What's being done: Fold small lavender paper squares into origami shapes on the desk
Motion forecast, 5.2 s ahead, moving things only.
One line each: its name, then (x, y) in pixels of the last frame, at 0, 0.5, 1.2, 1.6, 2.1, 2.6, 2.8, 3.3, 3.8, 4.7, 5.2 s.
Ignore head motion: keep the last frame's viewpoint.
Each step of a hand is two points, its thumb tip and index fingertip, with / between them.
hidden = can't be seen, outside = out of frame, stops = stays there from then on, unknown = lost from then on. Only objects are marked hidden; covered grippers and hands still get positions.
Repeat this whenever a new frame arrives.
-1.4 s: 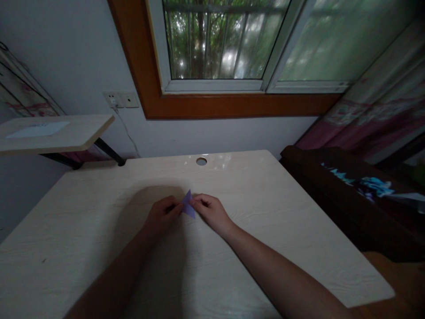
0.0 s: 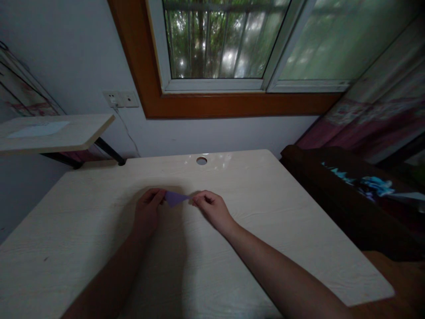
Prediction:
folded lavender paper: (174, 198) (182, 203) (187, 209) (190, 202) (189, 206) (189, 208) (188, 206) (187, 204) (186, 205) (193, 198) (190, 200)
left hand: (164, 192)/(165, 194) (175, 197)/(175, 200) (186, 206)/(184, 209) (177, 199)/(177, 201) (183, 204)/(183, 204) (186, 209)/(186, 210) (184, 206)/(182, 209) (180, 203)/(179, 206) (181, 203)/(180, 205) (172, 198)/(174, 204) (177, 198)/(179, 198)
right hand: (195, 198)/(193, 201) (192, 203)/(190, 204) (191, 206)/(189, 206) (197, 198)/(196, 199) (194, 201)/(192, 202) (191, 208)/(189, 208) (195, 203)/(192, 204) (195, 201)/(192, 199) (193, 201)/(191, 203) (202, 193)/(200, 196) (200, 194)/(198, 197)

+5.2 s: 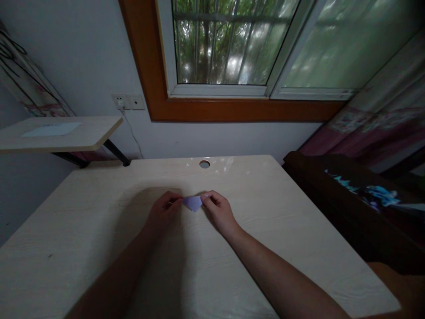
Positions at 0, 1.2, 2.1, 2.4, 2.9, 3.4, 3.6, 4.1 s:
left hand: (181, 200)/(182, 201) (177, 200)/(177, 204) (178, 200)/(180, 202) (178, 199)/(179, 202) (175, 196)/(177, 201) (186, 202)/(184, 205) (188, 204)/(187, 206) (190, 206)/(192, 208)
right hand: (203, 197)/(201, 200) (202, 197)/(200, 198) (204, 196)/(201, 198) (204, 196)/(201, 198) (204, 197)/(201, 198) (201, 198)/(199, 199) (198, 204)/(196, 201) (196, 206)/(193, 207)

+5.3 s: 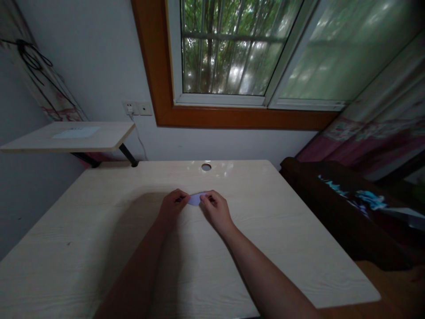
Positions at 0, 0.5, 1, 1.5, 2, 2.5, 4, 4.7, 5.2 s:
left hand: (188, 197)/(188, 201) (184, 194)/(185, 196) (184, 194)/(185, 197) (186, 195)/(186, 199) (180, 190)/(183, 194) (183, 191)/(186, 192) (192, 201)/(193, 203) stops

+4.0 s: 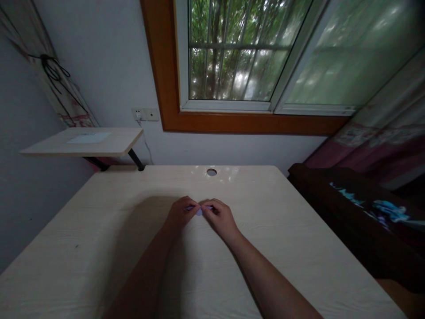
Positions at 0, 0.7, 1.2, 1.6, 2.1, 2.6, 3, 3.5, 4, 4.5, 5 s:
right hand: (204, 208)/(201, 209) (203, 208)/(201, 210) (203, 209)/(201, 210) (203, 209)/(201, 210) (204, 208)/(202, 210) (204, 208)/(202, 210) (204, 208)/(202, 209) (204, 208)/(202, 210) (204, 208)/(202, 210) (204, 209)/(202, 210) (212, 200)/(210, 201)

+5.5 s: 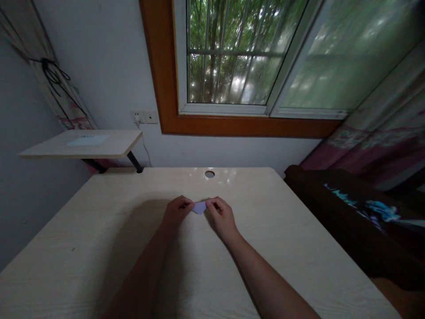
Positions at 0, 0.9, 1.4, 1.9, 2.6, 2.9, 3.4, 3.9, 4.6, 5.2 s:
left hand: (193, 205)/(193, 207) (191, 203)/(193, 196) (200, 213)/(202, 200) (201, 215)/(202, 203) (201, 212)/(203, 206) (199, 209)/(201, 207) (196, 207)/(201, 204) (195, 204)/(195, 209) (197, 207)/(196, 213) (194, 204)/(193, 208)

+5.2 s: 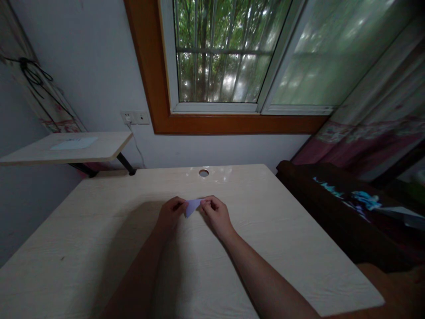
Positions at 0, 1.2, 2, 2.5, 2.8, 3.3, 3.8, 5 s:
left hand: (187, 204)/(186, 208) (189, 204)/(188, 208) (190, 207)/(189, 208) (191, 208)/(189, 207) (190, 206)/(188, 205) (189, 204)/(187, 204) (189, 204)/(187, 203) (187, 206)/(186, 199)
right hand: (203, 202)/(201, 204) (198, 205)/(199, 203) (192, 212)/(194, 204) (192, 213)/(193, 204) (193, 212)/(193, 204) (194, 211)/(193, 203) (196, 209)/(193, 204) (199, 207)/(199, 206)

